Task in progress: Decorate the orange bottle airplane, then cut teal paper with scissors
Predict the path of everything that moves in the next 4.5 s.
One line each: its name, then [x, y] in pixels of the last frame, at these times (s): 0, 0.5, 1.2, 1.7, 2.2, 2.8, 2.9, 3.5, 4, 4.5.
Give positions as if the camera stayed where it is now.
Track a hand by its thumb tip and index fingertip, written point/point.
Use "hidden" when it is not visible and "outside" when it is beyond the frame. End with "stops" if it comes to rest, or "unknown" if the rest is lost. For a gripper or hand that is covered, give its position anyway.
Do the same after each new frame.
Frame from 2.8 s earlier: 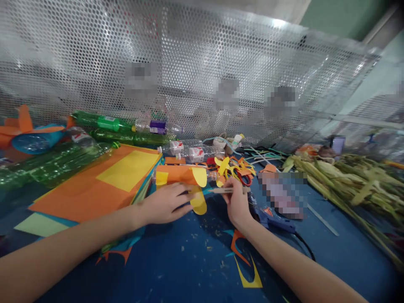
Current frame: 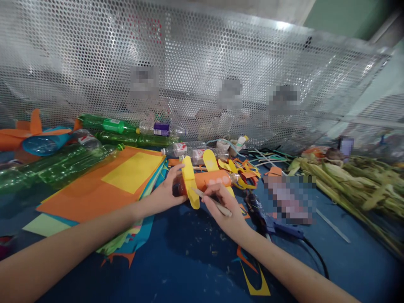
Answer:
left hand: [190, 196]/[188, 169] [188, 199]/[191, 178] stops
right hand: [207, 197]/[206, 197] [208, 195]/[212, 201] [206, 195]/[209, 201] [209, 194]/[214, 200] [210, 195]/[216, 202] [207, 196]/[212, 204] [208, 196]/[212, 204] [209, 193]/[214, 200] [211, 196]/[217, 203] [211, 195]/[217, 203]

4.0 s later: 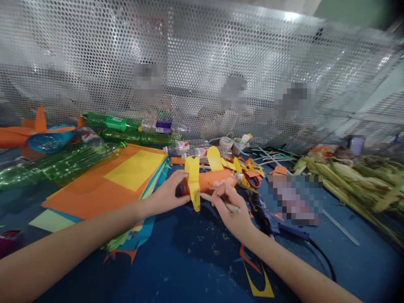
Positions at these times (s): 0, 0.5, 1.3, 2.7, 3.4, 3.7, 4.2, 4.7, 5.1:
white paint pen: [222, 203] [221, 203] [222, 201] [224, 194] [220, 196] [220, 197] [220, 198] [223, 200] [219, 202]
right hand: [214, 195]/[220, 202] [214, 194]/[220, 202] [216, 191]/[220, 202] [217, 187]/[220, 193] [213, 189]/[217, 195] [213, 190]/[217, 195] [213, 190]/[217, 196] [218, 189]/[222, 199] [213, 192]/[217, 200]

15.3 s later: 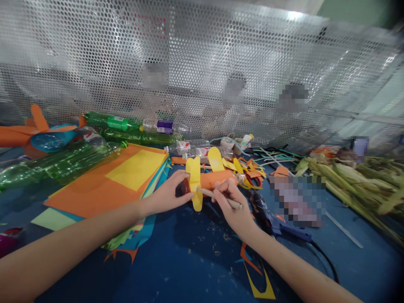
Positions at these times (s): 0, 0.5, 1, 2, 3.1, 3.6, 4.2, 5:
orange bottle airplane with yellow wings: [210, 181] [209, 181] [209, 181] [210, 181] [210, 181] [210, 182] [214, 185] [220, 186]
white paint pen: [222, 199] [224, 200] [223, 199] [222, 200] [223, 200] [234, 202] [201, 237] [196, 225]
left hand: [192, 194]/[196, 180] [192, 194]/[194, 180] [192, 194]/[195, 180] [192, 194]/[195, 180] [192, 193]/[195, 180] [186, 184]/[191, 174] [193, 207]/[195, 174] [197, 209]/[199, 175]
right hand: [214, 191]/[219, 197] [218, 189]/[224, 201] [217, 191]/[222, 201] [217, 191]/[222, 200] [218, 191]/[224, 201] [229, 193]/[228, 198] [194, 253]/[195, 242] [199, 227]/[190, 233]

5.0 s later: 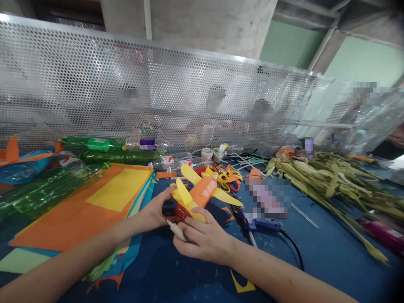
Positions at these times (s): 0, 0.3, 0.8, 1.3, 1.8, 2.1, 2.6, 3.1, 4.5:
orange bottle airplane with yellow wings: [199, 194] [199, 193] [193, 190] [185, 196] [181, 202] [177, 191] [170, 191] stops
white paint pen: [180, 234] [193, 222] [205, 202] [213, 194] [209, 203] [222, 193] [217, 203] [213, 207] [209, 207]
left hand: [182, 219]/[181, 186] [180, 218]/[182, 190] [179, 227]/[185, 201] [177, 229]/[188, 223] [176, 211]/[190, 197] [169, 199]/[184, 186] [168, 201]/[176, 188] [170, 203]/[180, 194] [175, 206]/[184, 191]
right hand: [183, 235]/[175, 242] [187, 230]/[185, 231] [196, 207]/[197, 201] [204, 197]/[205, 194] [199, 210]/[199, 202] [208, 198]/[213, 189] [211, 193]/[204, 191] [208, 197]/[208, 203] [203, 200]/[207, 203]

